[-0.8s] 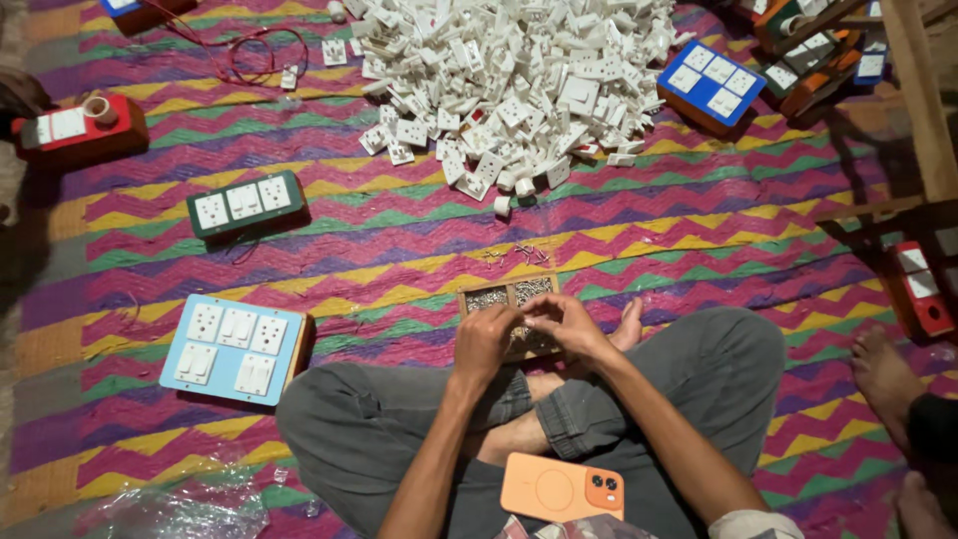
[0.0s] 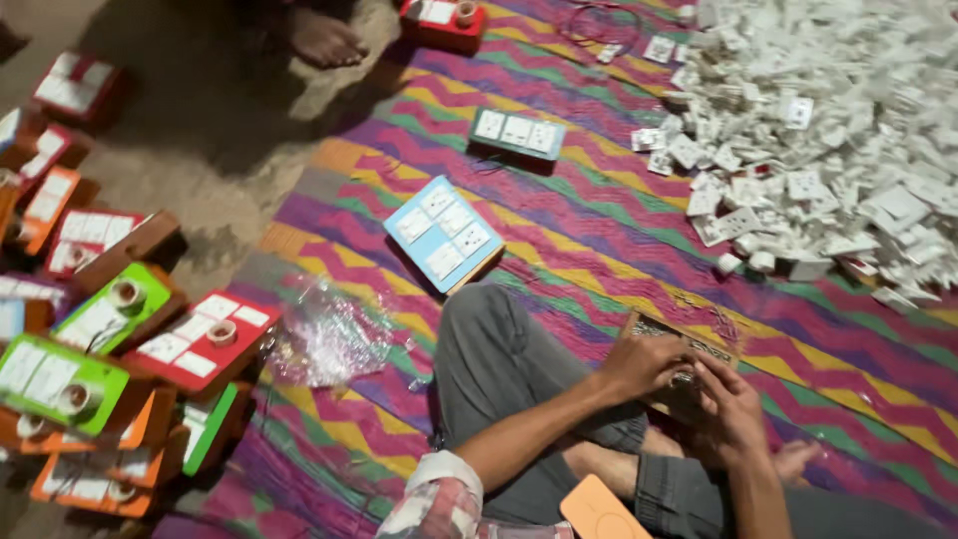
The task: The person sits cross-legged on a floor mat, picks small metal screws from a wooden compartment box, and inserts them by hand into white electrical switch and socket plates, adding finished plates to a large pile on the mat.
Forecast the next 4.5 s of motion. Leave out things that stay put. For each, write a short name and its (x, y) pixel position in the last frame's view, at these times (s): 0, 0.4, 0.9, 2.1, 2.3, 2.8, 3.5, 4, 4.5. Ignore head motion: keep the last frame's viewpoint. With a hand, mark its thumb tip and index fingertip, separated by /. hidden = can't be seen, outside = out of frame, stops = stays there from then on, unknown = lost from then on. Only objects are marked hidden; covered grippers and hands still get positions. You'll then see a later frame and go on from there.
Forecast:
small metal screws: (690, 356) (682, 358) (685, 356) (682, 356) (676, 357) (680, 358) (679, 360) (653, 335) hidden
left hand: (688, 368)/(691, 352) (685, 357)/(684, 354) (686, 352)/(672, 367) (680, 352)/(674, 369) (674, 351)/(665, 367) (677, 353)/(669, 369) (673, 353)/(662, 375) (656, 333)/(643, 358) (610, 296)/(610, 311)
right hand: (700, 370)/(694, 355) (696, 371)/(697, 365) (689, 368)/(694, 363) (679, 373)/(690, 362) (678, 374)/(688, 364) (679, 373)/(692, 363) (679, 374)/(691, 365) (673, 396)/(682, 383) (683, 451)/(694, 453)

